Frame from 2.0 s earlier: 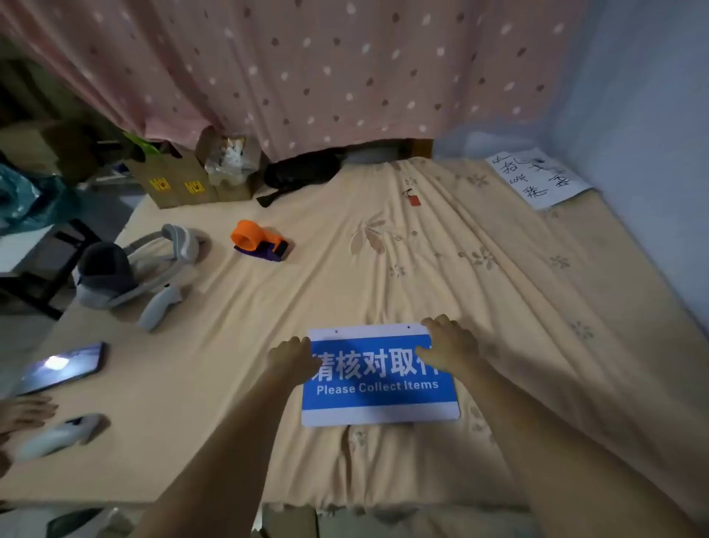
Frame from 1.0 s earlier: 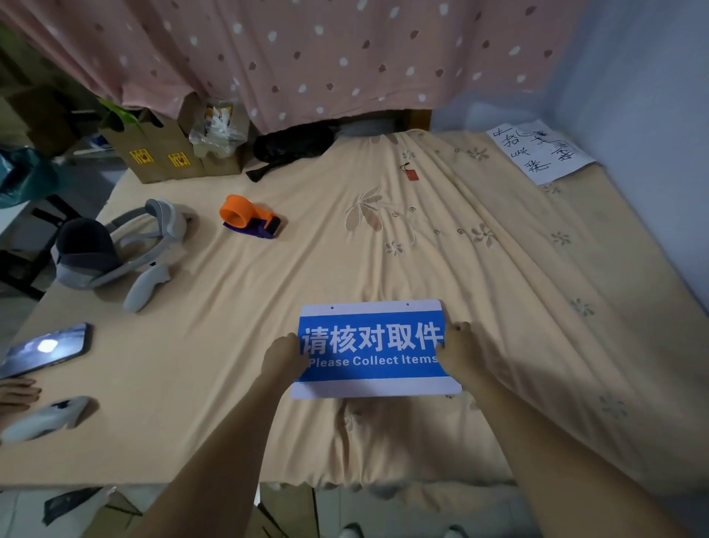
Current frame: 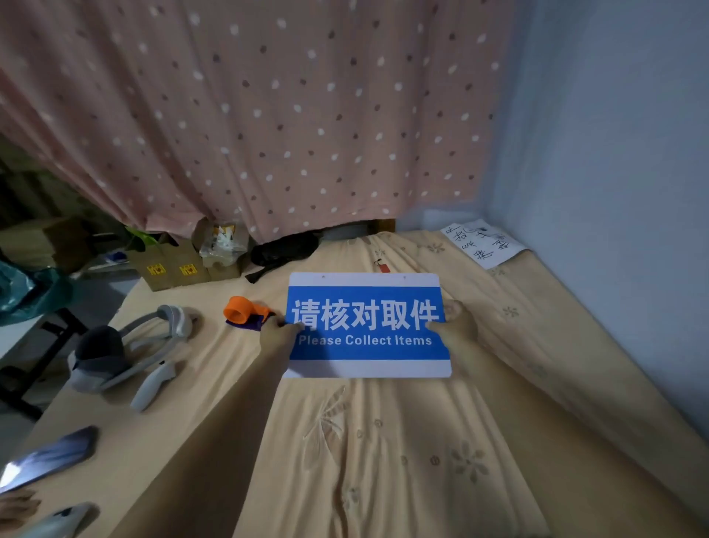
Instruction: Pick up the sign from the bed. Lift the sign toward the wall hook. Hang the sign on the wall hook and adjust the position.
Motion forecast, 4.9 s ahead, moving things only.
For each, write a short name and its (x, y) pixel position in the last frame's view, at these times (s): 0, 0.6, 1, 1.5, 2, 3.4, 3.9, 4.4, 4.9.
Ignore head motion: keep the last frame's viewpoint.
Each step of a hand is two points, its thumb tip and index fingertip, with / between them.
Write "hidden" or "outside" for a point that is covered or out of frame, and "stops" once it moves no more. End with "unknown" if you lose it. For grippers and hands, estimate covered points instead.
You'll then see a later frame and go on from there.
blue and white sign: (366, 324) (448, 246) (493, 229) (633, 231) outside hidden hidden hidden hidden
left hand: (302, 325)/(294, 324) (361, 249)/(352, 248) (398, 226)/(387, 223) (504, 212)/(494, 209) outside unknown
right hand: (427, 325)/(438, 308) (525, 257)/(543, 236) (592, 228)/(619, 208) outside outside unknown

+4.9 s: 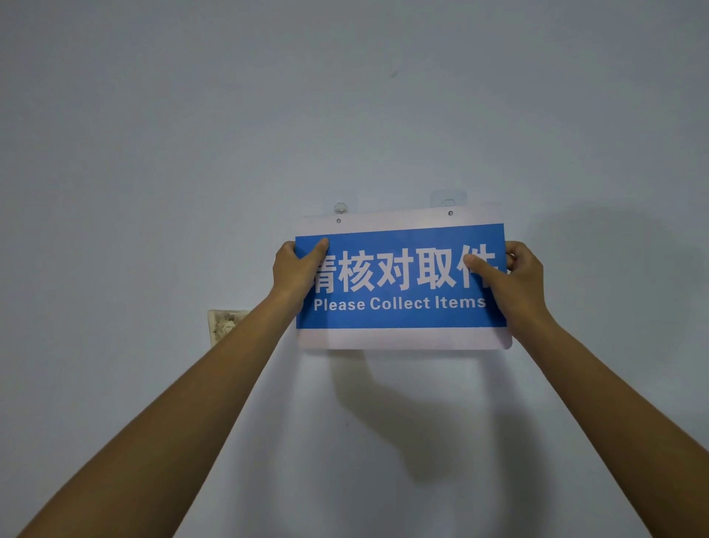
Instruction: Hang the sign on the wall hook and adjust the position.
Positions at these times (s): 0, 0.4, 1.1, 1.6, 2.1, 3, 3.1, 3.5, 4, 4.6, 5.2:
left hand: (323, 238)/(309, 250) (332, 234)/(319, 246) (332, 224)/(310, 240) (329, 226)/(307, 239) (329, 228)/(309, 242) (330, 233)/(312, 249) (331, 234)/(310, 253) (344, 225)/(323, 227) (427, 213)/(422, 225) (429, 216)/(424, 221) (429, 211)/(424, 215)
right hand: (471, 252)/(490, 251) (476, 246)/(495, 251) (465, 236)/(490, 231) (458, 236)/(482, 232) (454, 238)/(479, 233) (458, 251)/(483, 245) (459, 251)/(483, 245) (458, 245)/(483, 238) (459, 243)/(482, 235) (464, 224)/(467, 222) (465, 218)/(467, 222)

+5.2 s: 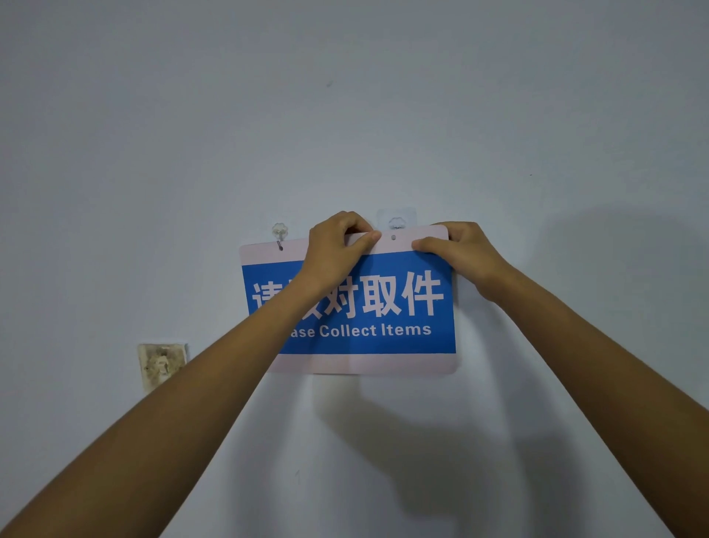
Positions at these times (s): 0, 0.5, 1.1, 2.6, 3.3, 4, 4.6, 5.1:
left hand: (375, 230)/(371, 234) (373, 233)/(369, 237) (379, 229)/(365, 231) (380, 232)/(368, 233) (382, 230)/(367, 230) (382, 230)/(369, 231) (385, 236)/(373, 238) (384, 244)/(368, 236)
right hand: (414, 238)/(419, 241) (408, 242)/(414, 246) (414, 235)/(433, 224) (419, 239)/(436, 227) (420, 237)/(427, 222) (421, 235)/(423, 226) (419, 247)/(446, 239) (418, 251)/(451, 234)

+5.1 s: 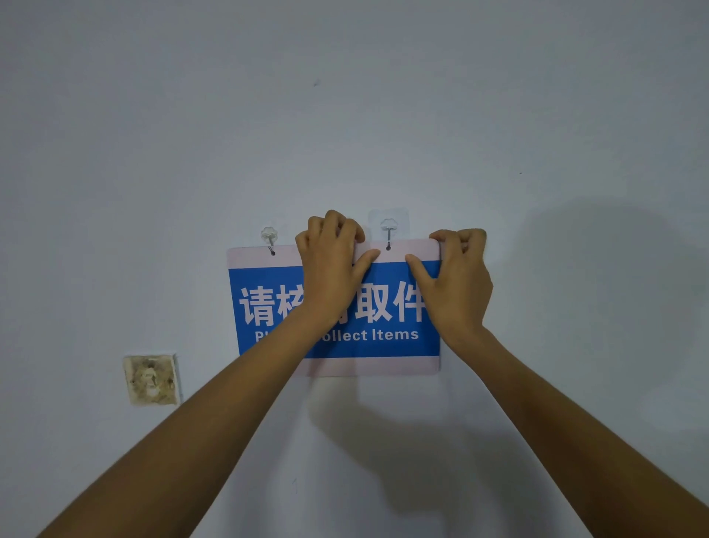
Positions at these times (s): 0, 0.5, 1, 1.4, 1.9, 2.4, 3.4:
left hand: (375, 246)/(359, 238) (358, 282)/(343, 261) (244, 342)/(229, 338) (252, 342)/(236, 338) (251, 350)/(236, 346) (255, 360)/(237, 357) (257, 347)/(230, 335)
right hand: (410, 252)/(443, 234) (418, 284)/(435, 277) (427, 342)/(448, 334) (427, 343)/(446, 339) (430, 347)/(445, 346) (426, 354)/(444, 354) (412, 347)/(442, 325)

